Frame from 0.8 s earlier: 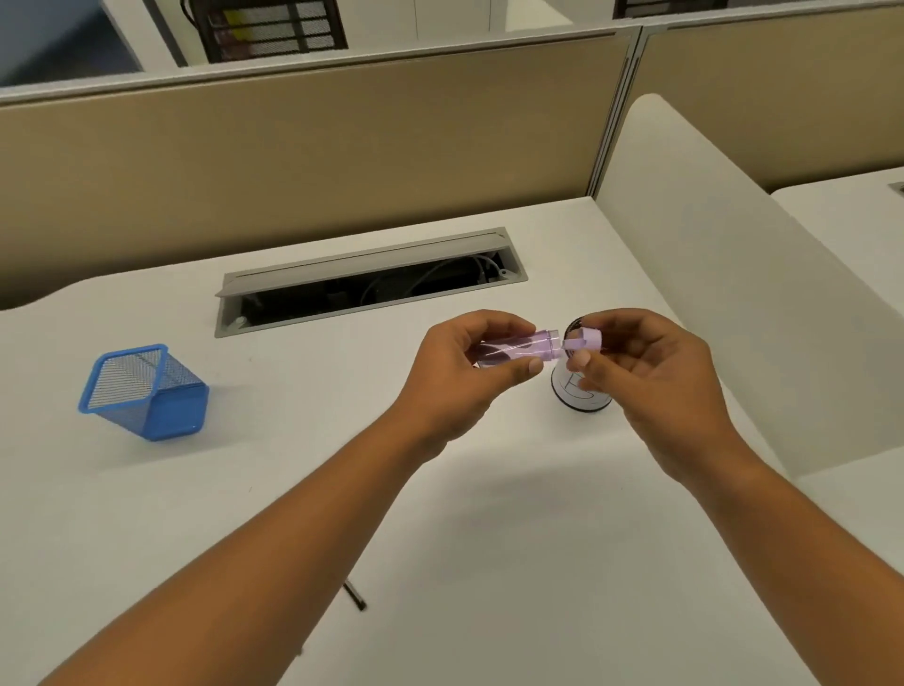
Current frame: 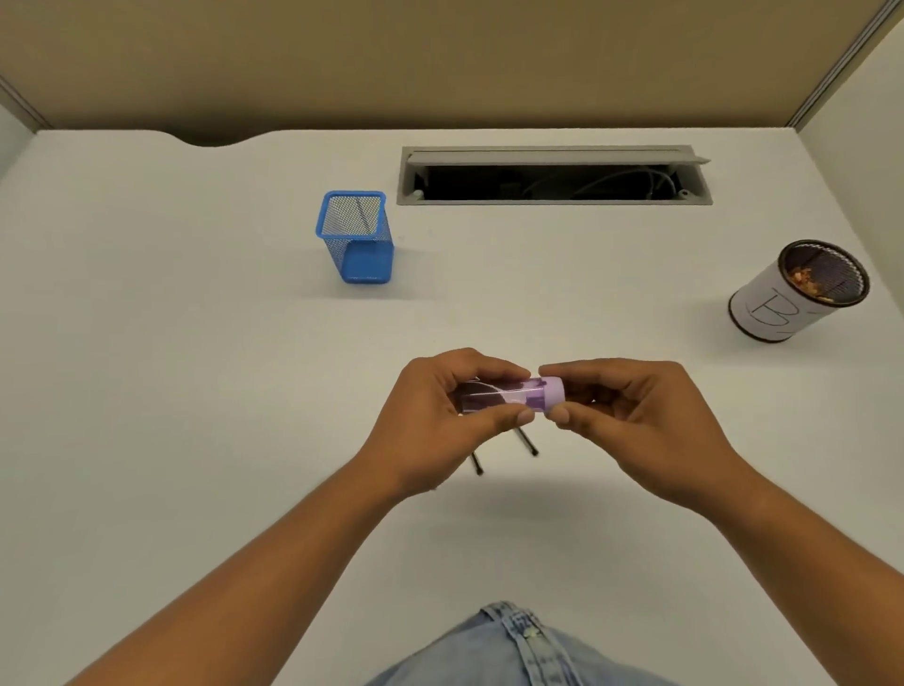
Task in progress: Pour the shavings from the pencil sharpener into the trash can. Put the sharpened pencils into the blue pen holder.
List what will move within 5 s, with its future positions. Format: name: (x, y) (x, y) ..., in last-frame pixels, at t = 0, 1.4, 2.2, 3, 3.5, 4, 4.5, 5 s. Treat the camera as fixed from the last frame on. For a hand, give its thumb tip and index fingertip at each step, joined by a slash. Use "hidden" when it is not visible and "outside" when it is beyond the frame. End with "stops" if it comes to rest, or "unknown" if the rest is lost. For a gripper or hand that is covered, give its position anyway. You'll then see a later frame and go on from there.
purple pencil sharpener: (514, 395) (562, 363) stops
black striped pencil: hidden (424, 462) (412, 436) (323, 235) (323, 210) (340, 226) (342, 230) hidden
black striped pencil: (475, 461) (475, 461) (468, 434) (384, 241) (363, 218) (366, 244) (360, 256) (360, 256)
black striped pencil: (523, 436) (523, 436) (523, 436) (523, 436) (523, 436) (523, 436) (523, 436) (505, 408)
left hand: (529, 414)/(528, 378) (477, 385)/(465, 351) (417, 399)/(389, 408) (309, 218)/(313, 220) (312, 197)/(313, 192) (335, 215)/(330, 212) (331, 243)/(322, 228) (384, 387)/(366, 404)
right hand: (552, 414)/(542, 374) (585, 375)/(578, 358) (447, 422)/(459, 414) (392, 207)/(383, 209) (362, 192)/(361, 195) (360, 219)/(363, 216) (391, 211)/(386, 219) (473, 361)/(485, 360)

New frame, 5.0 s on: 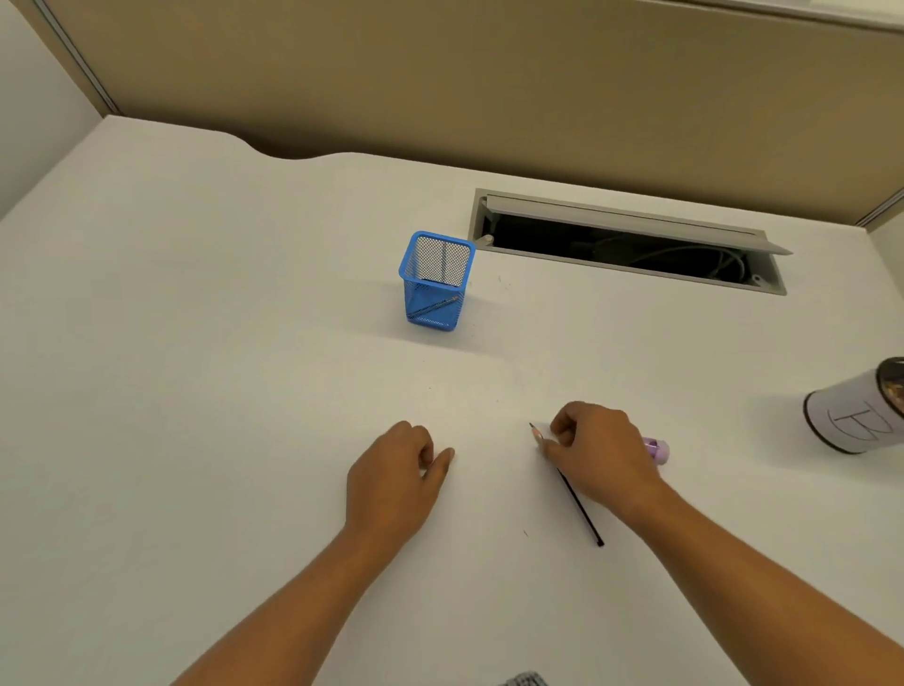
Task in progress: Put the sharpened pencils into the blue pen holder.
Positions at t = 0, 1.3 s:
black striped pencil: (568, 485) (498, 346)
left hand: (447, 448)/(427, 464) (455, 462)/(425, 486)
right hand: (545, 433)/(557, 433) (511, 275)/(506, 281)

